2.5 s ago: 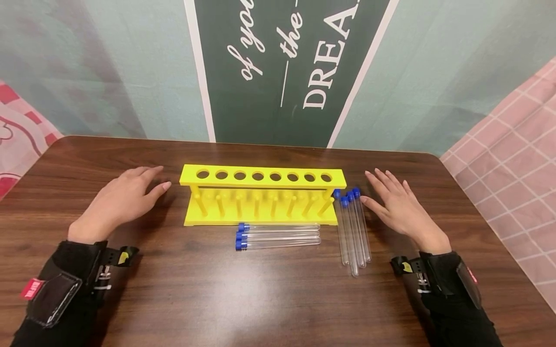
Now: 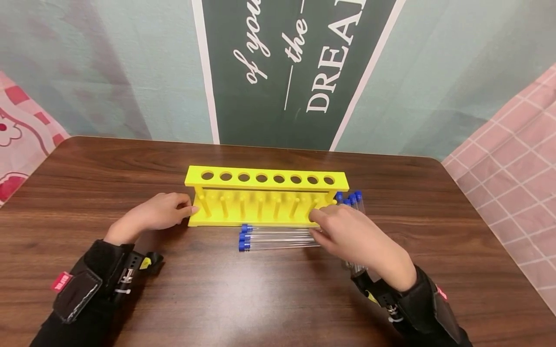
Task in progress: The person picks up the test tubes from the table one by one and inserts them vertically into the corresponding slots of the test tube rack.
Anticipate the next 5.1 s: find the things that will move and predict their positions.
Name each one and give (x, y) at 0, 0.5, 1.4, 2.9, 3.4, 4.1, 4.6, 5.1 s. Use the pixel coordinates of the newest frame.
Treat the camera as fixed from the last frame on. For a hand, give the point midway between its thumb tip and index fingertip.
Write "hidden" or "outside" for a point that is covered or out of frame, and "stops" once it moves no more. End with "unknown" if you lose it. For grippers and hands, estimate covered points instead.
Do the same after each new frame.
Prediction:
clear test tube with blue cap: (281, 246) (281, 246) (281, 246) (281, 249) (282, 241) (286, 236) (288, 227) (285, 226)
right hand: (321, 234) (307, 240) (286, 247) (286, 251) (292, 249) (296, 244) (299, 235) (301, 237)

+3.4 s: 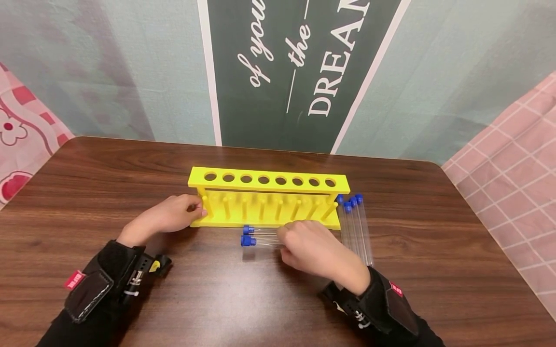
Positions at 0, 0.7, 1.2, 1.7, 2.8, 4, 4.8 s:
clear test tube with blue cap: (283, 242) (287, 238) (289, 228) (287, 227) (246, 217) (215, 183) (208, 147)
right hand: (293, 250) (297, 245) (301, 236) (302, 238) (255, 227) (221, 188) (214, 154)

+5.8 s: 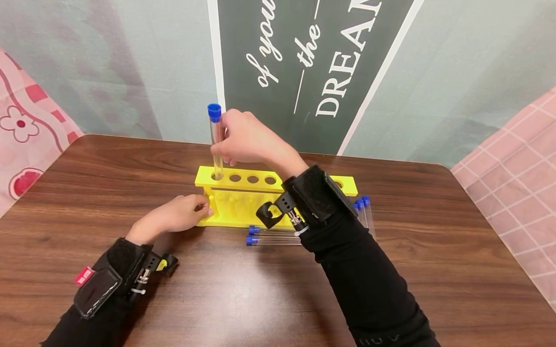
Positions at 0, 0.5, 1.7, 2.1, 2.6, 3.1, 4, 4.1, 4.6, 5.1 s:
clear test tube with blue cap: (216, 144) (216, 162) (217, 173) stops
right hand: (219, 149) (220, 166) (220, 176) (222, 176) (231, 178) (238, 184) (256, 214) (257, 215) (270, 227) (279, 237)

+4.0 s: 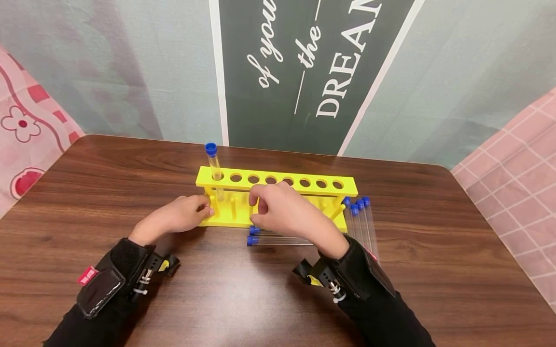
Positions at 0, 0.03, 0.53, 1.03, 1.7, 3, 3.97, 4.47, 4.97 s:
right hand: (257, 214) (258, 215) (271, 227) (279, 237) (280, 243) (281, 244) stops

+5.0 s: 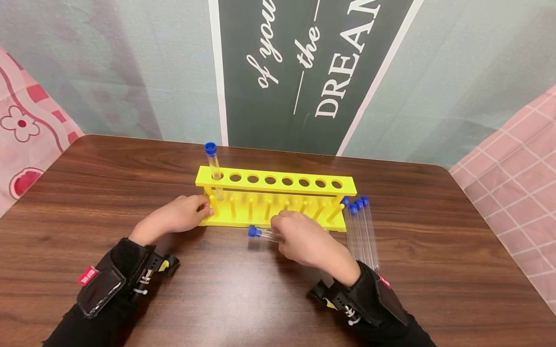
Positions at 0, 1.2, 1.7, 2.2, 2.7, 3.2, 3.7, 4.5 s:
clear test tube with blue cap: (286, 239) (290, 229) (289, 222) stops
right hand: (284, 242) (291, 227) (295, 222) (298, 220) (300, 219) (301, 219) (298, 224) (295, 222)

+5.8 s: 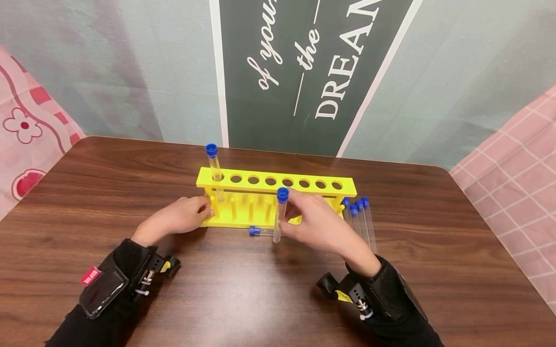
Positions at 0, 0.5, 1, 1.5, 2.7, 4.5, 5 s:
clear test tube with blue cap: (280, 216) (272, 210) (266, 203) (262, 198) (260, 188) (246, 164) (242, 153)
right hand: (285, 220) (277, 215) (271, 208) (267, 200) (263, 189) (251, 165) (247, 155)

